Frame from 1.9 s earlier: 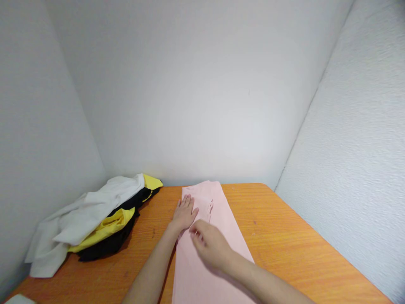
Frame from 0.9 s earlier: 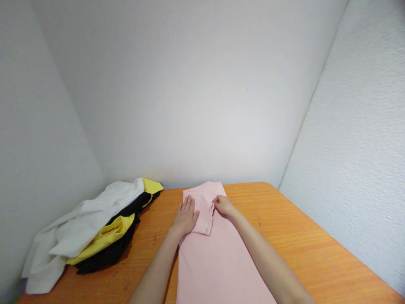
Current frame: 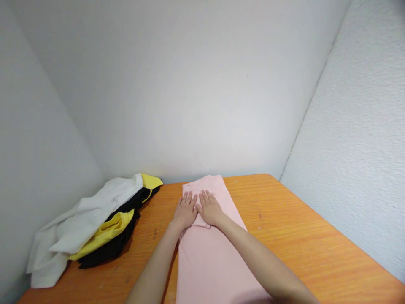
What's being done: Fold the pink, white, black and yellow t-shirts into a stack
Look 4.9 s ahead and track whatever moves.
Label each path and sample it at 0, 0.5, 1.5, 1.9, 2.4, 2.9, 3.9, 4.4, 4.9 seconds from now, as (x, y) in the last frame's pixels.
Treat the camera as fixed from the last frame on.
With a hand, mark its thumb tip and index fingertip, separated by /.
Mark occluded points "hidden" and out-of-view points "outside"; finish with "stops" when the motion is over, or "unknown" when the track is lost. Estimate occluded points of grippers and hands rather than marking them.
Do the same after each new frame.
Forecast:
pink t-shirt: (209, 240) (212, 247) (223, 284) (221, 278) (226, 286) outside outside outside outside
left hand: (198, 206)/(197, 196) (199, 205)/(197, 196) (203, 233)/(205, 225) (204, 257)/(195, 234) outside/(211, 271) outside outside unknown
right hand: (195, 205)/(199, 195) (207, 202)/(210, 192) (213, 249)/(218, 221) (218, 249)/(220, 222) outside/(226, 274) outside outside unknown

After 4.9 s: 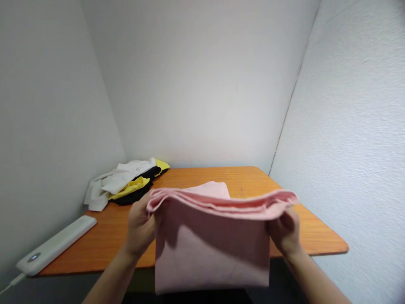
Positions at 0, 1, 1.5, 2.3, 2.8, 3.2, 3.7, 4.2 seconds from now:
pink t-shirt: (214, 232) (207, 221) (207, 215) (206, 215) (206, 234) (204, 235) (211, 227) (284, 220)
left hand: (166, 201)/(171, 194) (185, 187)/(183, 188) (187, 187)/(182, 184) (201, 222)/(202, 211) (198, 223)/(196, 218) (189, 201)/(181, 196) (200, 196)/(192, 200) (265, 190)/(258, 178)
right hand: (257, 195)/(255, 207) (225, 188)/(228, 192) (225, 191)/(230, 187) (204, 221)/(209, 206) (217, 229)/(215, 215) (238, 232)/(251, 234) (248, 228)/(252, 227) (317, 217)/(322, 217)

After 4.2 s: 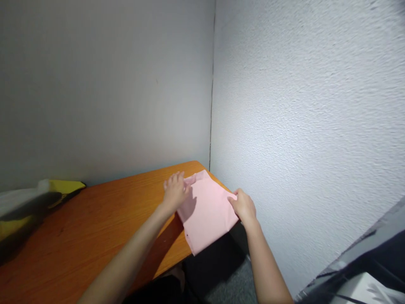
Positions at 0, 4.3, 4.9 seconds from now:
pink t-shirt: (206, 211) (200, 213) (200, 217)
white t-shirt: (19, 199) outside (54, 293)
left hand: (189, 187)/(184, 176) outside (11, 265)/(18, 249)
right hand: (230, 198)/(234, 196) (209, 207)/(210, 196) (208, 205)/(210, 195)

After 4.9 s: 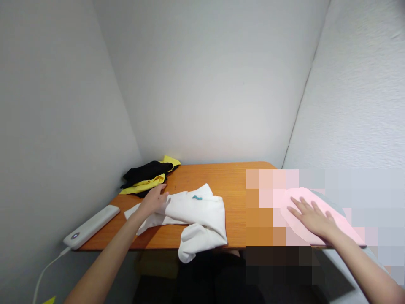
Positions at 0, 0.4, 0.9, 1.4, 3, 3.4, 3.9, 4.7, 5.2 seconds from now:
pink t-shirt: (311, 211) (294, 204) stops
white t-shirt: (193, 216) (192, 215) (189, 224) (202, 237) (216, 204) (210, 213) (209, 213) stops
left hand: (167, 193)/(166, 187) (167, 199)/(164, 200) (158, 209)/(156, 209) (161, 210)/(158, 211) unknown
right hand: (292, 209)/(293, 199) (231, 212)/(231, 201) (217, 207)/(219, 204) (239, 234)/(239, 230) (266, 97)/(272, 103) (220, 178)/(223, 171) unknown

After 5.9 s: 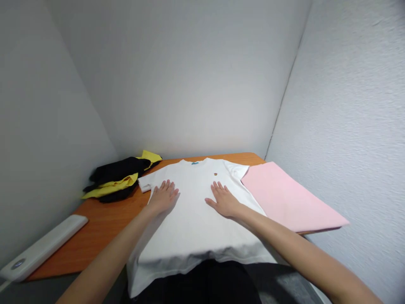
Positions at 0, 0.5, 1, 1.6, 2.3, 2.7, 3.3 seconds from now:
right hand: (206, 200)/(212, 186) (215, 198)/(220, 185) (252, 184)/(253, 178) (228, 172)/(233, 164) (209, 177)/(214, 169) (207, 180)/(212, 170) (203, 223)/(209, 203)

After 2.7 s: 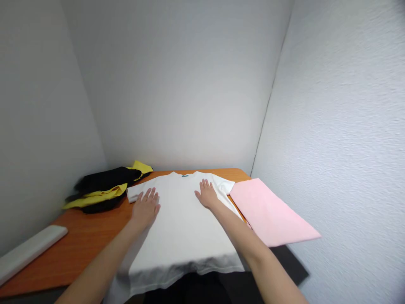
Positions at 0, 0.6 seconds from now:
left hand: (160, 206)/(159, 196) (180, 233)/(175, 217)
right hand: (195, 193)/(200, 183) (188, 235)/(196, 214)

